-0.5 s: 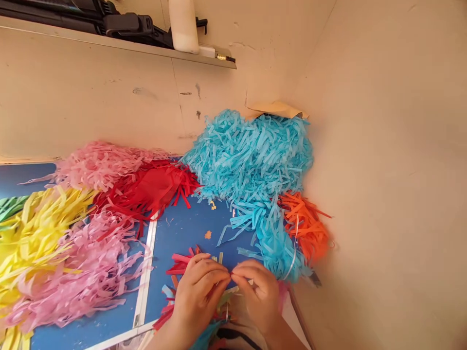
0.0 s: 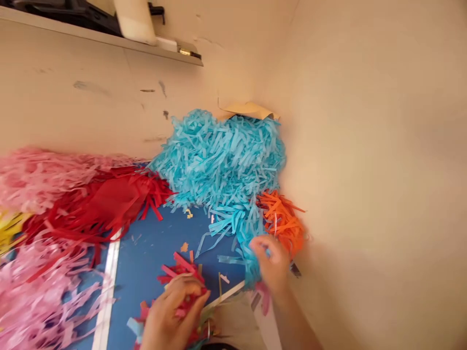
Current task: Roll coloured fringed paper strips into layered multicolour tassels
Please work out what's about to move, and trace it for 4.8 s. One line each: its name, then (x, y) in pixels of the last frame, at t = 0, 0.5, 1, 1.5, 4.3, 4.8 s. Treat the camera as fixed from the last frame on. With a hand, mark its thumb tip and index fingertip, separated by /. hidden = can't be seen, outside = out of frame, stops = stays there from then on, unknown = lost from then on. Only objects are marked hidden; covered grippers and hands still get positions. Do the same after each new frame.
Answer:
red fringed paper tassel: (182, 287) (186, 307) (189, 310) (189, 317) (170, 298) (170, 298)
pink fringed paper tassel: hidden hidden hidden hidden (73, 212) outside
thin white cord: (276, 228) (275, 248) hidden hidden hidden hidden
left hand: (207, 288)/(204, 296) (189, 287)/(191, 279) (190, 288)/(188, 290) (184, 295)/(185, 297) (94, 243)/(91, 252) outside
right hand: (252, 241)/(250, 242) (280, 217)/(279, 216) (235, 256)/(236, 263) (190, 294)/(196, 303) unknown

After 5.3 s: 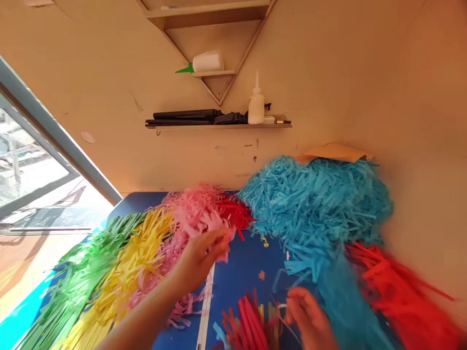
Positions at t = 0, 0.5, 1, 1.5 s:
pink fringed paper tassel: (209, 228) (255, 336) outside outside
thin white cord: (286, 319) (277, 320) (268, 314) hidden
left hand: (224, 237)/(227, 229) (266, 288)/(263, 296) (261, 299)/(268, 297) (268, 309)/(266, 315)
right hand: (286, 296)/(282, 292) (270, 290)/(266, 297) (270, 295)/(265, 300) (272, 301)/(267, 310)

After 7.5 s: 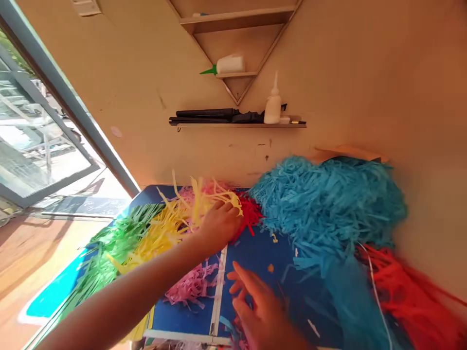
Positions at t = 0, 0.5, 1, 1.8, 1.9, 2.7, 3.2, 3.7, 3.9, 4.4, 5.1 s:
yellow fringed paper strip: (208, 202) (260, 241) (270, 269) (263, 262) (265, 261) (264, 262) (267, 260) (263, 257) stops
left hand: (238, 217)/(237, 219) (252, 252)/(260, 251) (279, 296)/(287, 293) (262, 280)/(269, 279) (262, 276)/(266, 278) (251, 255)/(247, 262) (256, 262)/(259, 262) (250, 260)/(254, 260) (252, 259)/(253, 260) (251, 252)/(247, 259) (256, 260)/(259, 259)
right hand: (243, 298)/(235, 266) (244, 234)/(241, 231) (308, 274)/(305, 260) (287, 288)/(275, 268) (282, 280)/(273, 273) (276, 257)/(280, 263) (278, 256)/(275, 251) (277, 268)/(270, 262) (276, 259)/(274, 263) (273, 254)/(275, 259) (267, 261)/(269, 261)

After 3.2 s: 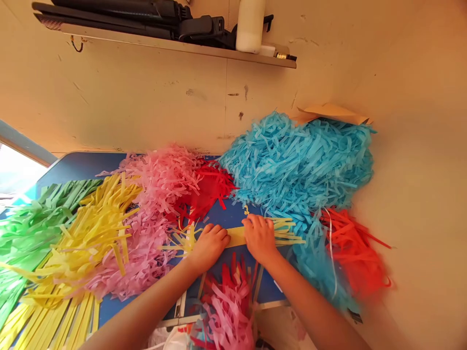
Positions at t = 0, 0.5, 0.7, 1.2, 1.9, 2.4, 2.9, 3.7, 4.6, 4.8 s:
left hand: (224, 241)/(227, 240) (218, 240)/(223, 239) (220, 239)/(222, 239) (219, 231)/(214, 238) (224, 239)/(228, 237) (218, 235)/(223, 237) (217, 231)/(214, 234) (227, 239)/(225, 238) (227, 235)/(224, 236) (223, 235)/(222, 240)
right hand: (247, 231)/(244, 226) (246, 243)/(239, 238) (245, 233)/(243, 237) (243, 228)/(244, 233) (236, 237)/(238, 237) (236, 234)/(237, 234) (244, 229)/(245, 231) (235, 230)/(237, 233) (231, 231)/(233, 232) (234, 232)/(236, 236)

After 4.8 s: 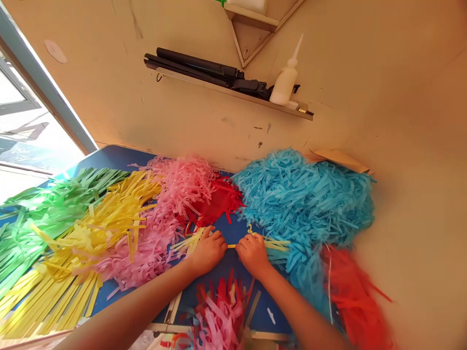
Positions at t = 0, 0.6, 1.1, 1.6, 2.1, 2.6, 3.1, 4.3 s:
yellow fringed paper strip: (231, 246) (230, 248) (231, 248) (231, 247) (246, 281) (206, 314) (129, 306) (191, 303)
left hand: (227, 246)/(224, 250) (219, 246)/(217, 248) (221, 244)/(218, 246) (230, 251)/(230, 251) (226, 262)/(234, 265) (200, 274)/(208, 272) (140, 258)/(140, 265) (219, 269)/(215, 276)
right hand: (236, 246)/(237, 251) (242, 247)/(244, 249) (242, 247)/(245, 249) (235, 246)/(233, 252) (233, 265)/(233, 278) (203, 272)/(207, 266) (218, 230)/(214, 227) (240, 246)/(237, 245)

